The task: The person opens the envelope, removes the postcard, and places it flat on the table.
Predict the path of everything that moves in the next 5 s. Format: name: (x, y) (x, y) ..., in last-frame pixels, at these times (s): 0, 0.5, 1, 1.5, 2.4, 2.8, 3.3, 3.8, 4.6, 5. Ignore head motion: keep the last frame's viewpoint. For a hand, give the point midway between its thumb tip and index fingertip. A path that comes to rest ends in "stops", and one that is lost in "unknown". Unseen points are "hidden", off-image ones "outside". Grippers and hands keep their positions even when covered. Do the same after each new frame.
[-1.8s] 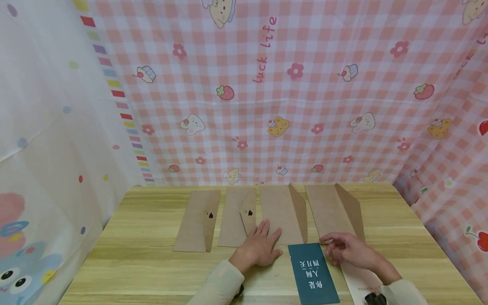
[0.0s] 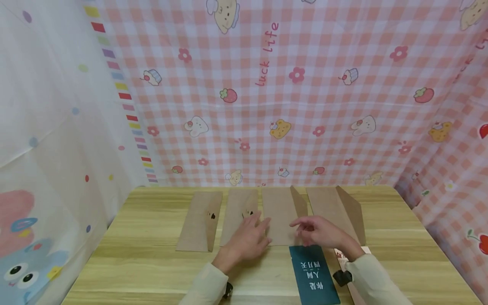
left hand: (268, 224) (255, 219) (247, 217) (243, 218) (242, 226) (243, 225) unknown
right hand: (291, 226) (281, 219) (268, 215) (257, 215) (248, 219) (248, 220) (249, 220) stops

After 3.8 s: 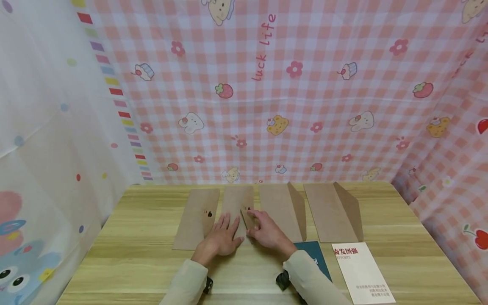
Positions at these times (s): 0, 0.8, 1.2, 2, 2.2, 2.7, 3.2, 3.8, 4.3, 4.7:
right hand: (246, 218) (247, 217) (249, 218) (259, 216) (259, 217) (257, 216) stops

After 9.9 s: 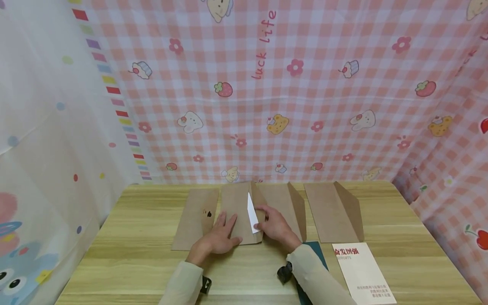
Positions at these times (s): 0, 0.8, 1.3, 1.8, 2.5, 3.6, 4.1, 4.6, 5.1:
white postcard with blue lettering: (252, 213) (253, 213) (254, 213) (256, 214) (257, 215) (260, 216) stops
right hand: (253, 214) (256, 212) (257, 212) (260, 213) (263, 213) (267, 212) (269, 212) stops

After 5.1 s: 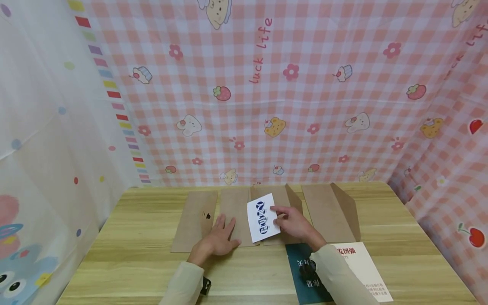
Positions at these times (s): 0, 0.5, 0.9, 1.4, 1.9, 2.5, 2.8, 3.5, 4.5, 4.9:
white postcard with blue lettering: (262, 218) (264, 219) (265, 218) (267, 216) (269, 221) (271, 226) (271, 228) (270, 239) (264, 266) (263, 272)
right hand: (269, 212) (271, 213) (272, 213) (275, 212) (277, 215) (279, 220) (279, 221) (278, 230) (270, 256) (269, 262)

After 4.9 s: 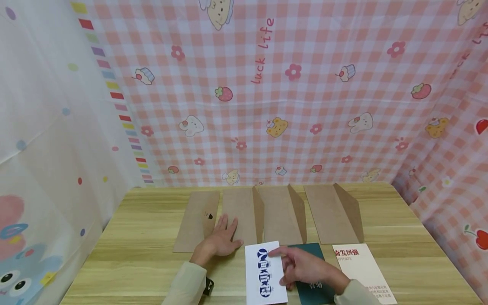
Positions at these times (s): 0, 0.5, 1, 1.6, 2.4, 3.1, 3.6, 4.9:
right hand: (271, 263) (270, 266) (270, 267) (270, 266) (268, 257) (266, 249) (261, 242) (235, 225)

